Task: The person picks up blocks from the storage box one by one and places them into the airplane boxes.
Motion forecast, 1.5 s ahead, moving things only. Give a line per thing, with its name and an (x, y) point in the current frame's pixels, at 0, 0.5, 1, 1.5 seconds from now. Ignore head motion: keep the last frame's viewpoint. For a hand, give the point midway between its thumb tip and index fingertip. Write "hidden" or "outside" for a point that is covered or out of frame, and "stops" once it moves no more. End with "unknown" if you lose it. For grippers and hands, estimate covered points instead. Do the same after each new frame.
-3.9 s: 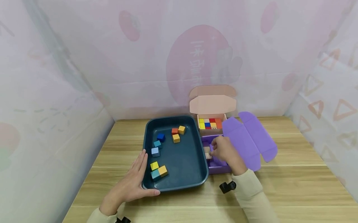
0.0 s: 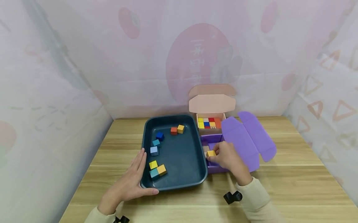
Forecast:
yellow-orange cube: (211, 154) (211, 159) (209, 161) (209, 162)
right hand: (205, 156) (206, 161) (207, 162) (208, 165)

